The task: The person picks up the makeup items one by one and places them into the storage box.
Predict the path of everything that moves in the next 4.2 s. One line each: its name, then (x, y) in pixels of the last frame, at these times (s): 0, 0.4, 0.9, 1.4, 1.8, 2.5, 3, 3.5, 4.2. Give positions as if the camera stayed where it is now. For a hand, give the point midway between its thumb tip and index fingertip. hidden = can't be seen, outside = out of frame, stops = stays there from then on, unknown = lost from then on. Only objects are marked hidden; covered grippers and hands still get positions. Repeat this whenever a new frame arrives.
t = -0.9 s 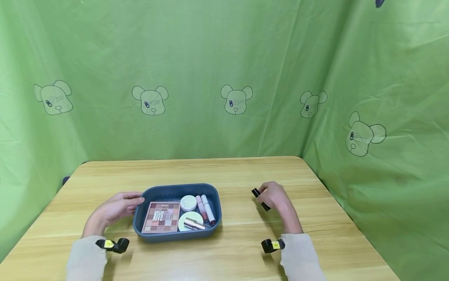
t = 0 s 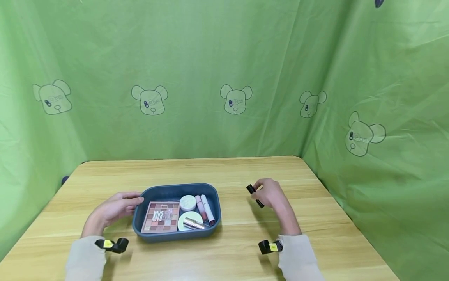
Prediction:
black lipstick tube: (255, 196) (253, 196) (249, 195) (244, 194) (238, 191) (233, 190) (228, 189) (225, 190) (221, 193)
right hand: (263, 193) (260, 193) (257, 191) (252, 190) (247, 189) (242, 190) (238, 189) (234, 191) (230, 193)

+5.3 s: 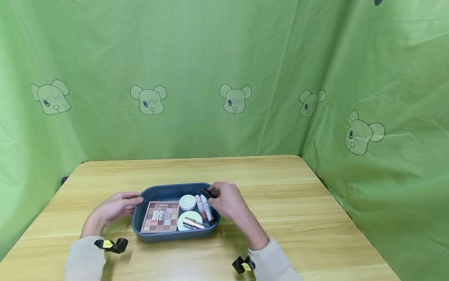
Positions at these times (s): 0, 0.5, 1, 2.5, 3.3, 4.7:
black lipstick tube: (209, 194) (205, 195) (201, 198) (193, 208) stops
right hand: (220, 195) (216, 194) (212, 197) (205, 208) stops

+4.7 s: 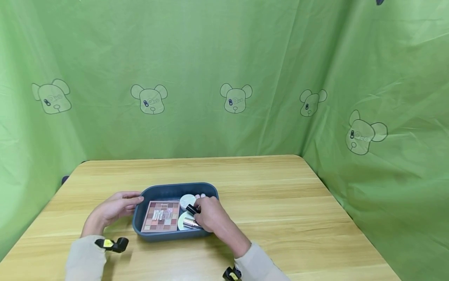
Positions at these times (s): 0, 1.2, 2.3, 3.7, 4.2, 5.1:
right hand: (207, 210) (206, 210) (208, 202) (225, 185) (227, 193) (228, 197)

